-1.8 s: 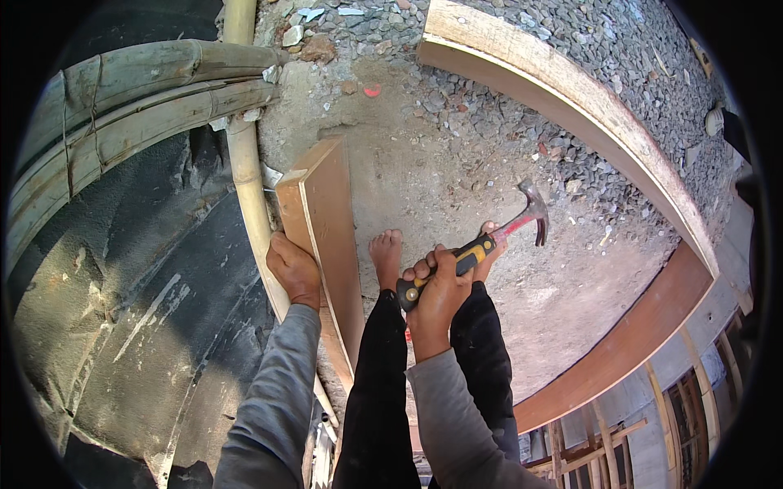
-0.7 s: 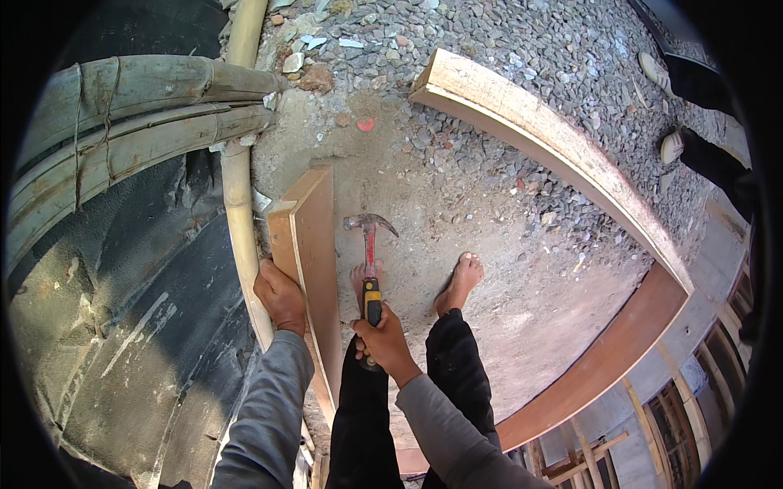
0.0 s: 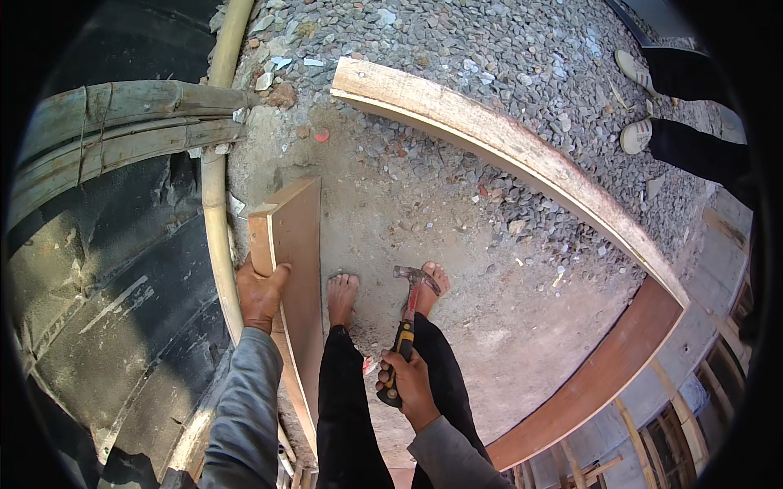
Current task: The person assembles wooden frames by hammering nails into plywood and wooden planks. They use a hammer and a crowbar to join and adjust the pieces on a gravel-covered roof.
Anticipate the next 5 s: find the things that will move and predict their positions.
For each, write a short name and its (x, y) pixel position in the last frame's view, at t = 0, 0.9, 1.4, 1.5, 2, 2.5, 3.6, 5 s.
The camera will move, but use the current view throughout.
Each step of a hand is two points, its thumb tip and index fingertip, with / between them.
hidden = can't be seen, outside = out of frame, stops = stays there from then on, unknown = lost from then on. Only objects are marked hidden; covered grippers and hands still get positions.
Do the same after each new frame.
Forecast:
claw hammer with yellow-black grip: (407, 324) (351, 237) (361, 241) (414, 251) (426, 256) (373, 248) (436, 273) (540, 270)
plywood panel with timber frame: (294, 287) (312, 270) (306, 270) (305, 270) (300, 270) (300, 271) (312, 289) (345, 365)
left hand: (285, 267)/(277, 250) (304, 266)/(298, 253) (297, 266)/(293, 251) (298, 267)/(294, 252) (291, 267)/(287, 251) (281, 273)/(276, 255) (284, 318)/(280, 298) (390, 312)/(347, 287)
right hand: (384, 350)/(390, 353) (364, 250)/(361, 259) (360, 256)/(357, 266) (394, 257)/(386, 264) (411, 257)/(400, 265) (368, 262)/(365, 269) (423, 277)/(412, 284) (563, 319)/(569, 299)

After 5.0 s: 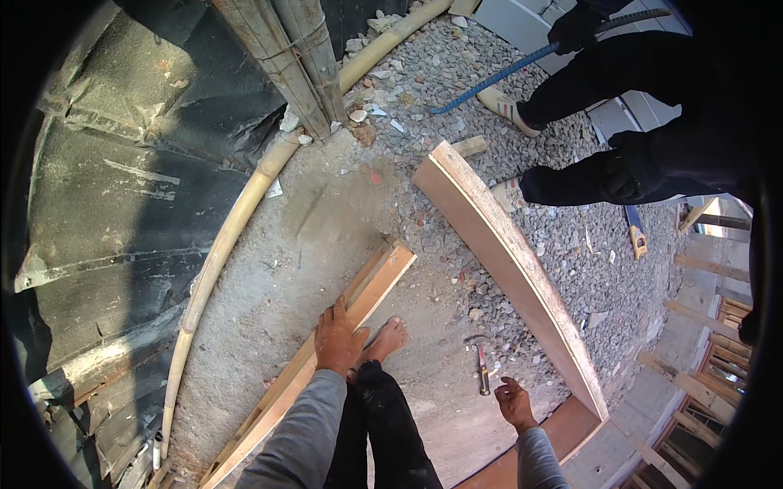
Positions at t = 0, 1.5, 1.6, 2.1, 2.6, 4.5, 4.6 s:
blue rebar crowbar: (538, 54) (574, 137) (570, 133) (554, 209) (517, 161) (452, 345) (455, 332)
left hand: (366, 331)/(341, 296) (322, 292)/(317, 287) (337, 300)/(328, 291) (355, 353)/(330, 331) stops
right hand: (496, 392)/(504, 379) (600, 141)/(587, 117) (613, 128)/(585, 118) (594, 110)/(566, 119) (455, 53)/(448, 71) outside outside

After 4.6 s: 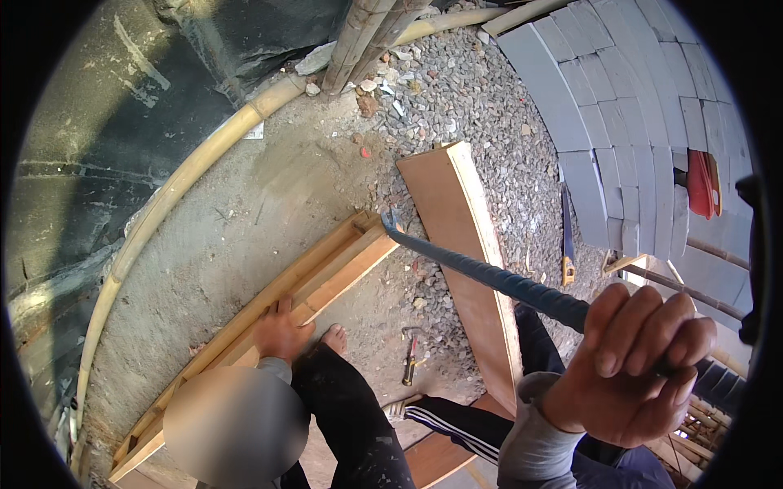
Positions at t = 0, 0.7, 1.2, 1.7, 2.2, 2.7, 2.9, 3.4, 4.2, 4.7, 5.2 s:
plywood panel with timber frame: (263, 324) (264, 307) (269, 294) (273, 285) (275, 275) (278, 275) (279, 274) (278, 277) (279, 278) (274, 269) (275, 294)
blue rebar crowbar: (551, 303) (573, 313) (484, 354) (415, 363) (378, 342) (375, 334) (375, 335) (376, 340) (365, 319) (347, 298) (360, 378)
left hand: (307, 322)/(288, 294) (297, 317)/(283, 292) (290, 316)/(276, 291) (289, 313)/(275, 288) (290, 312)/(276, 290) (290, 315)/(275, 291) (287, 312)/(274, 290) (287, 314)/(273, 290) (293, 316)/(274, 292) (286, 312)/(269, 288) (326, 314)/(314, 279)
right hand: (695, 386)/(675, 367) (715, 405)/(708, 388) (607, 456)/(591, 447) (486, 454)/(488, 442) (425, 413)/(418, 412) (416, 399)/(410, 401) (423, 402)/(412, 408) (417, 409)/(417, 437) (375, 379)/(376, 391) (357, 350)/(358, 357) (386, 439)/(393, 448)

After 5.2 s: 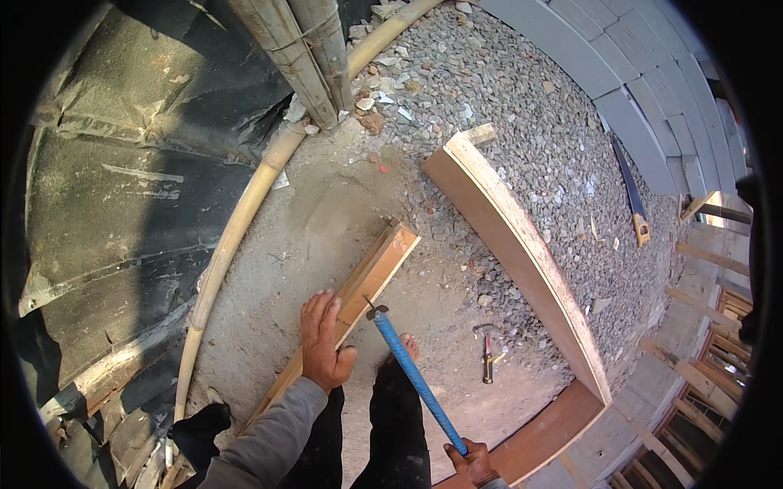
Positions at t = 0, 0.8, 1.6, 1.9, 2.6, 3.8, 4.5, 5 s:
plywood panel with timber frame: (336, 320) (311, 356) (311, 356) (315, 355) (342, 343) (361, 361) stops
blue rebar crowbar: (422, 389) (455, 379) (526, 349) (220, 279) (232, 175) (334, 114) (310, 122) (322, 187)
left hand: (357, 339)/(343, 310) (337, 308)/(331, 297) (390, 309)/(395, 303) (397, 249)/(382, 255) (379, 295)/(370, 285) (409, 323)/(395, 306) (410, 325)/(395, 306) (420, 324)/(398, 305)
right hand: (446, 446)/(454, 455) (583, 458)/(575, 411) outside/(645, 467) unknown

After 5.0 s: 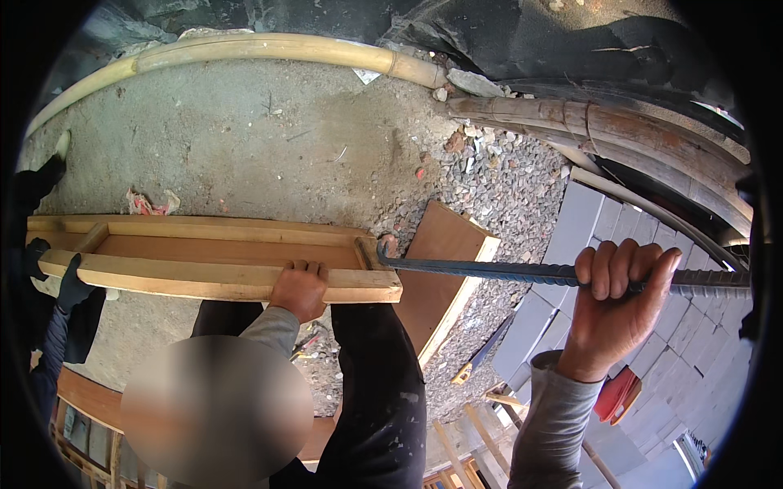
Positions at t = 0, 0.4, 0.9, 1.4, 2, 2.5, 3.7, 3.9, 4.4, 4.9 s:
blue rebar crowbar: (557, 275) (537, 301) (494, 384) (430, 372) (549, 290) (505, 155) (520, 259) (514, 285) (544, 219) (555, 198)
left hand: (318, 299)/(318, 267) (320, 298)/(321, 272) (319, 293)/(320, 272) (315, 293)/(317, 261) (321, 295)/(324, 266) (324, 285)/(326, 268) (320, 296)/(322, 278) (319, 299)/(321, 282) (319, 291)/(325, 273) (320, 280)/(328, 254)
right hand: (681, 256)/(640, 279) (669, 305)/(628, 328) (582, 472)/(548, 466) outside (671, 285)/(634, 313) (554, 70)/(556, 114) (595, 247)/(576, 280) (587, 283)/(564, 312) (586, 185)/(572, 199) (658, 148)/(635, 189)

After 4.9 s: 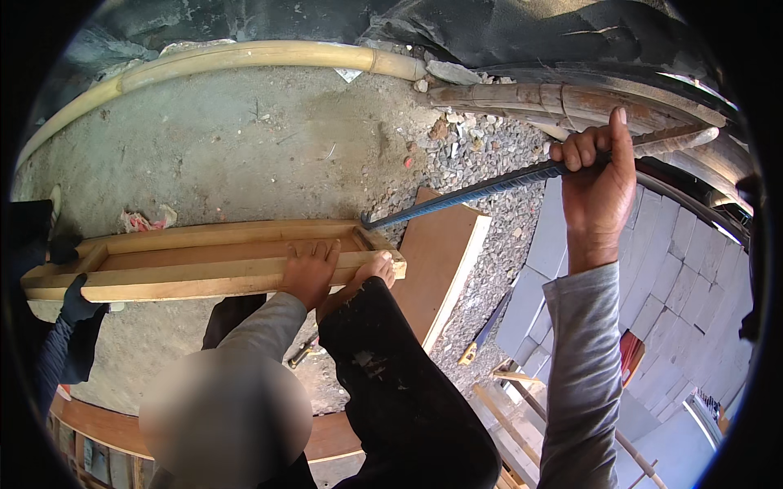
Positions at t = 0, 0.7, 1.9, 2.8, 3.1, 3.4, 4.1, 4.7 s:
plywood panel with timber frame: (218, 260) (259, 241) (264, 246) (243, 237) (275, 256) (290, 268) (260, 260) (572, 352)
blue rebar crowbar: (538, 172) (557, 273) (547, 314) (580, 246) (533, 348) (494, 364) (602, 180) (655, 273)
left hand: (324, 274)/(329, 248) (319, 287)/(319, 262) (321, 277)/(320, 244) (323, 271)/(321, 242) (321, 277)/(319, 254) (315, 274)/(320, 255) (303, 262)/(308, 232) (372, 246)/(366, 185)
right hand: (627, 120)/(609, 157) (628, 279)/(608, 300) (607, 341)/(588, 353) (708, 259)/(673, 288) (626, 429)/(596, 431) (578, 458)/(554, 464) (695, 137)/(677, 182) (678, 224)/(652, 269)

